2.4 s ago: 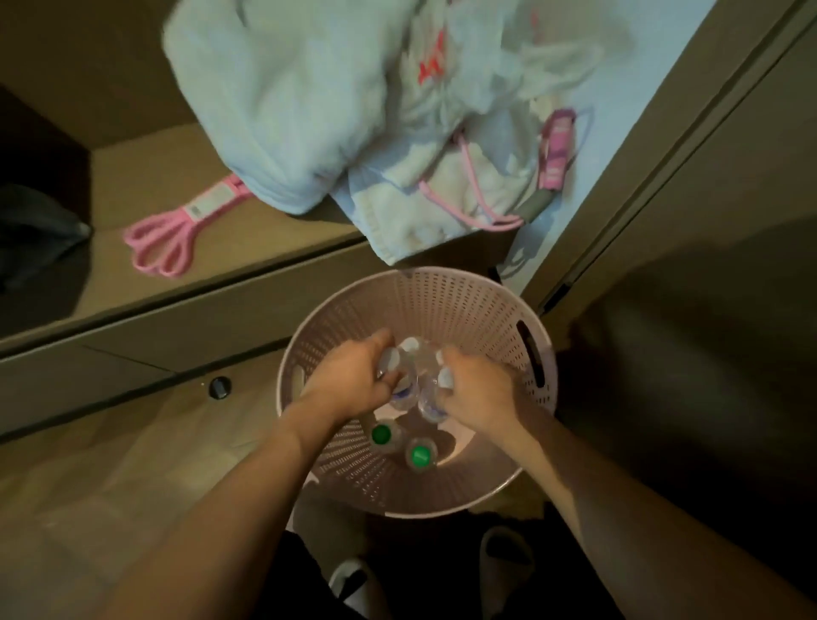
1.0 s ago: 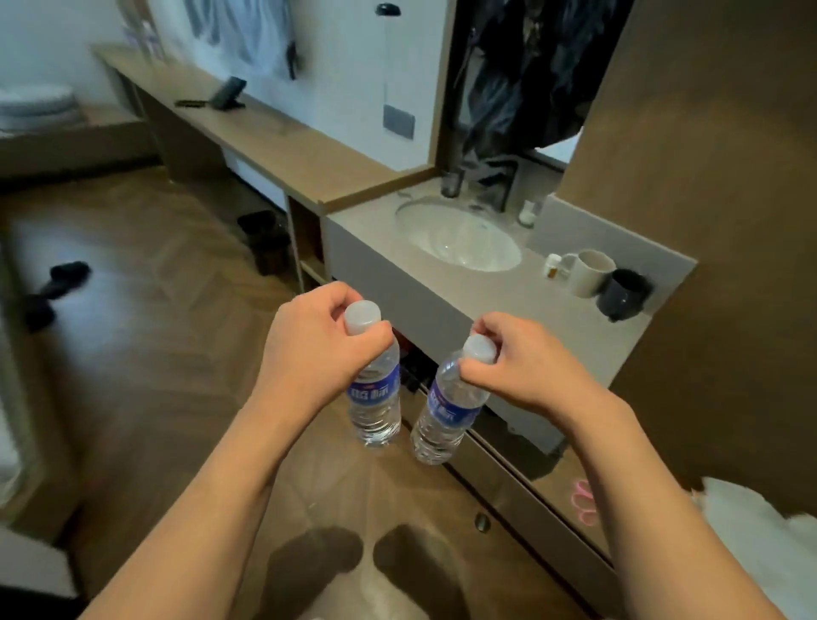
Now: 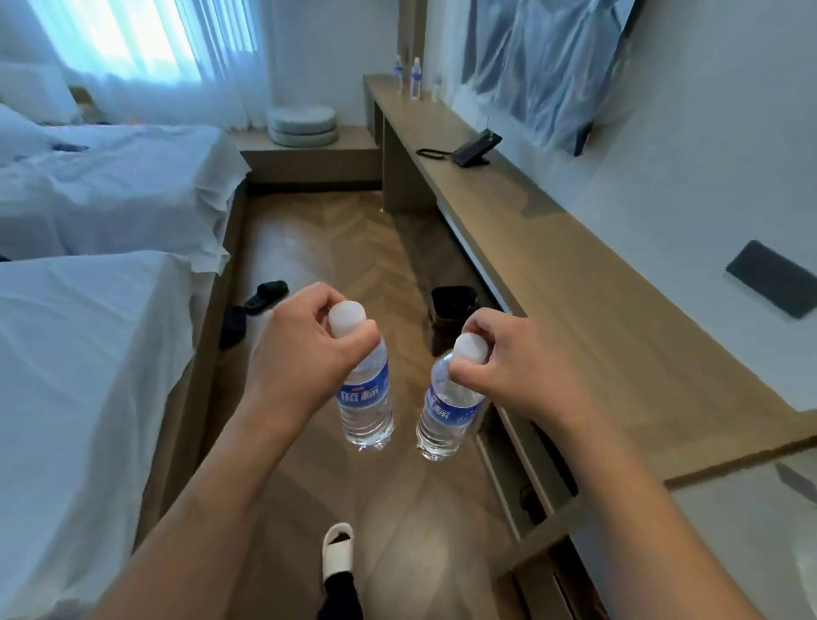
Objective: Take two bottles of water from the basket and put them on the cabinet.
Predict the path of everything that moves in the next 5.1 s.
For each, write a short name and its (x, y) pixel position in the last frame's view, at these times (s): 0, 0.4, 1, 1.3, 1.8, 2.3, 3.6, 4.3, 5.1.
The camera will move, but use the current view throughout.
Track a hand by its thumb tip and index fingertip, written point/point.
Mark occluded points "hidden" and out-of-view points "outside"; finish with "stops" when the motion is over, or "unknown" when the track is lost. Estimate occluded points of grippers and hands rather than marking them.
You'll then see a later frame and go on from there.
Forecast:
blue-label water bottle with white cap: (363, 384) (337, 177) (345, 95) (341, 97) (359, 64) (356, 52) (384, 54) (382, 54) hidden
blue-label water bottle with white cap: (449, 400) (391, 207) (378, 118) (371, 107) (380, 75) (375, 59) (397, 60) (396, 60) hidden
left hand: (377, 324)/(356, 317) (352, 162)/(339, 159) (349, 88)/(341, 87) (346, 91)/(340, 87) (362, 61)/(357, 58) (360, 51)/(356, 48) (388, 55)/(385, 55) (395, 45)/(396, 43) (406, 61)/(412, 60)
right hand: (454, 364)/(465, 351) (396, 192)/(406, 190) (378, 114)/(385, 112) (370, 100)/(376, 99) (379, 71)/(385, 70) (377, 56)/(382, 56) (398, 59)/(401, 59) (404, 54)/(410, 55) (394, 66)/(402, 66)

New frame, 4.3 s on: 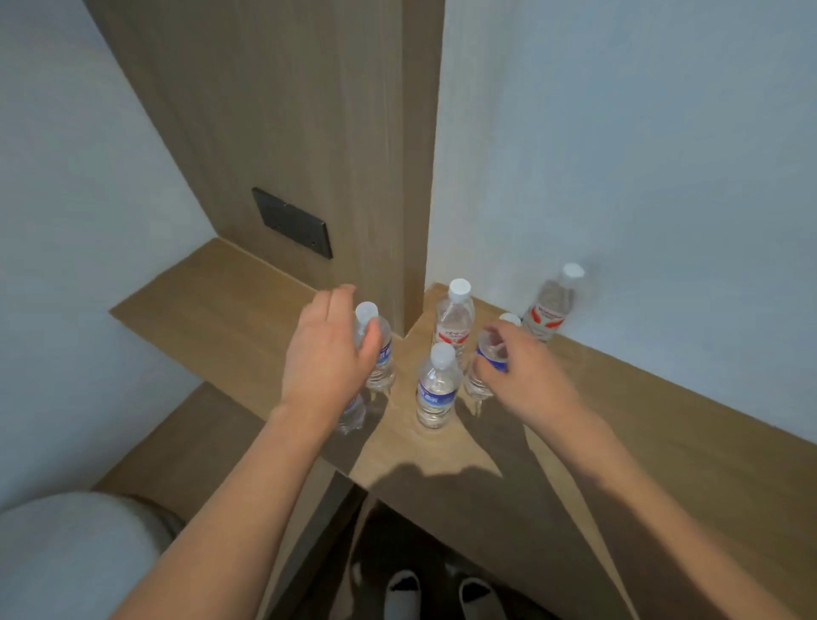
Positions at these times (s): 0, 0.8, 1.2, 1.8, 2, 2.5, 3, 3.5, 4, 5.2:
left hand: (371, 319)/(350, 292) outside unknown
right hand: (474, 356)/(480, 325) outside unknown

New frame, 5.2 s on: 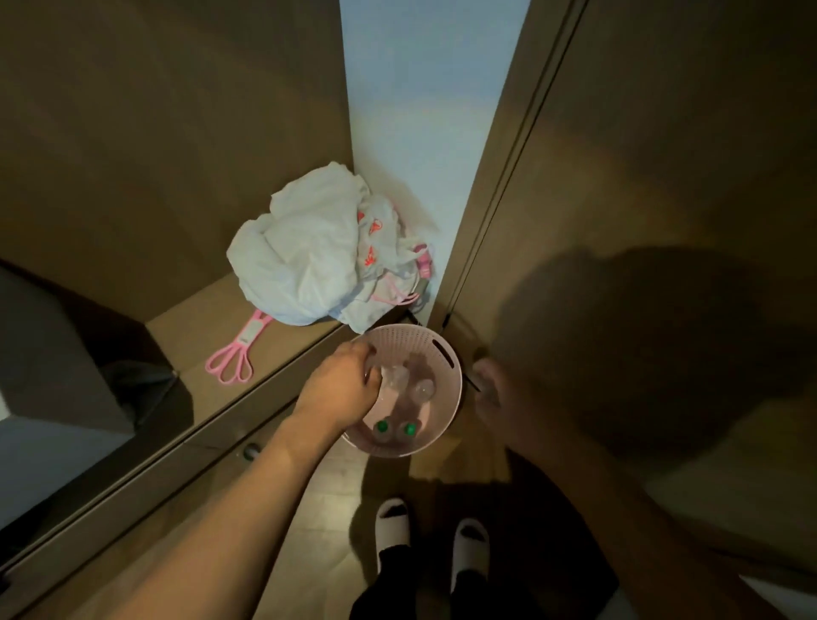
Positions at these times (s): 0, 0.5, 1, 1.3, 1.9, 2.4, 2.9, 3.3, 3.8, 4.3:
green-capped water bottle: (383, 427) (389, 418) (381, 414) (370, 389) (233, 533) hidden hidden hidden hidden hidden
green-capped water bottle: (410, 430) (407, 425) (403, 421) (412, 384) (350, 438) outside hidden hidden hidden hidden
left hand: (376, 367)/(373, 357) (391, 416)/(384, 404) (381, 410)/(374, 403) (370, 385)/(358, 378) (190, 482)/(161, 524) unknown
right hand: (474, 395)/(470, 364) (410, 424)/(411, 413) (402, 412)/(404, 409) (408, 385)/(410, 369) (307, 418)/(316, 387) outside unknown

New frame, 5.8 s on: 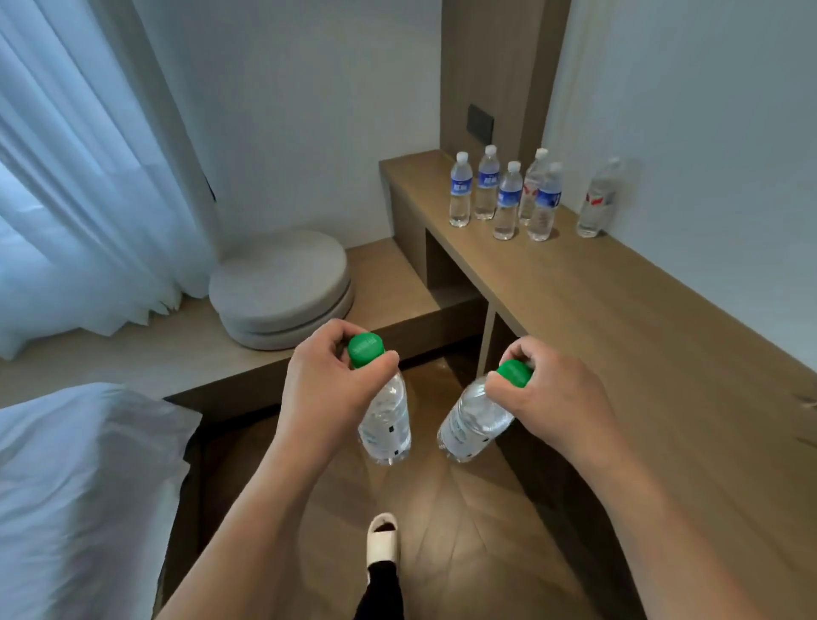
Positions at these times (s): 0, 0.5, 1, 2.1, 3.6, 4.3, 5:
green-capped water bottle: (380, 405) (420, 210) (467, 171) (476, 147) hidden hidden hidden
green-capped water bottle: (477, 415) (486, 218) (527, 177) (518, 158) hidden hidden hidden
left hand: (397, 353)/(375, 348) (433, 191)/(424, 182) (477, 160)/(472, 153) (518, 145)/(527, 140) unknown
right hand: (486, 377)/(502, 372) (503, 216)/(514, 217) (530, 180)/(542, 180) (549, 168)/(577, 160) unknown

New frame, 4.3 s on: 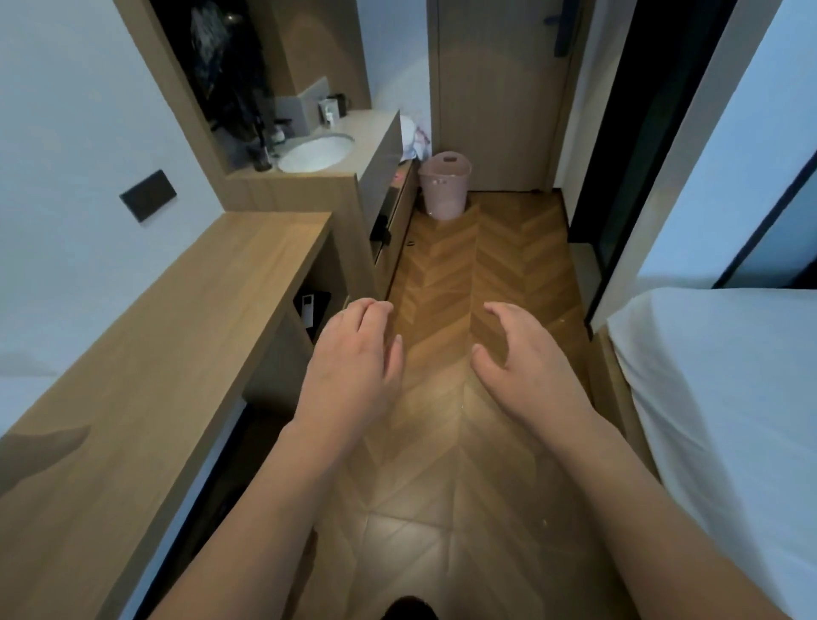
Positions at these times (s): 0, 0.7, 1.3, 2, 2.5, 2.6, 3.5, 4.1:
clear unlabeled water bottle with white cap: hidden hidden (443, 181) (443, 181) (443, 181) (443, 181) (441, 177) (442, 98)
clear unlabeled water bottle with white cap: hidden hidden (453, 179) (453, 179) (453, 179) (453, 179) (446, 177) (450, 99)
left hand: (403, 334)/(392, 300) (480, 150)/(476, 141) (491, 87)/(487, 85) (495, 70)/(493, 71) (460, 75)/(455, 77) (453, 84)/(449, 86) (442, 179)/(438, 180) (441, 100)/(436, 102)
right hand: (473, 343)/(484, 296) (512, 154)/(519, 141) (518, 86)/(518, 78) (512, 69)/(512, 65) (479, 70)/(475, 69) (474, 78)/(469, 78) (448, 178)/(446, 180) (449, 101)/(446, 103)

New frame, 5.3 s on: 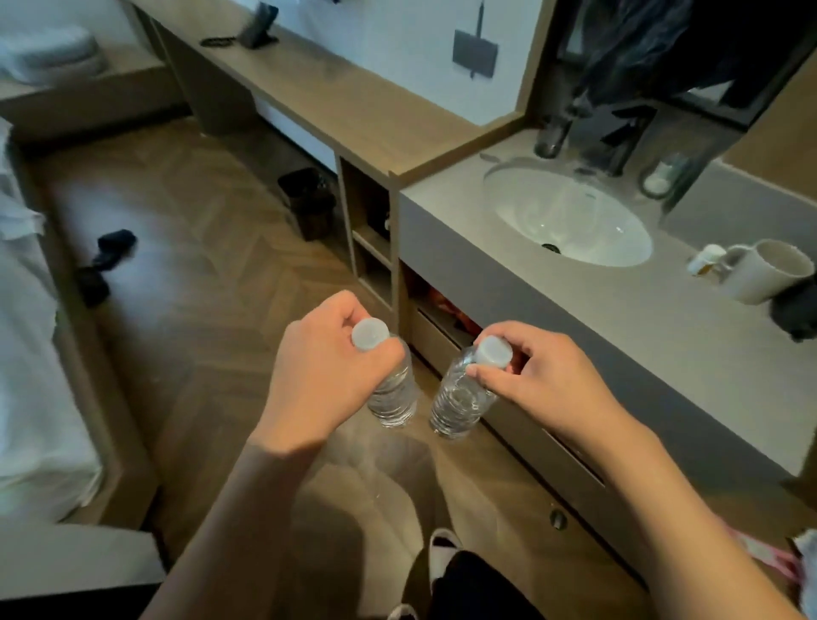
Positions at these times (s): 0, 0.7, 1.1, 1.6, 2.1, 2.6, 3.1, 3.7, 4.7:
clear unlabeled water bottle with white cap: (387, 378) (186, 127) (112, 56) (68, 4) outside outside outside outside outside
clear unlabeled water bottle with white cap: (466, 390) (243, 139) (155, 63) (110, 8) outside outside outside outside outside
left hand: (398, 340)/(371, 340) (177, 96)/(161, 99) (108, 33)/(93, 31) outside outside outside outside outside outside
right hand: (471, 372)/(472, 354) (238, 131)/(242, 124) (153, 58)/(157, 53) (103, 4)/(108, 2) outside outside outside outside outside

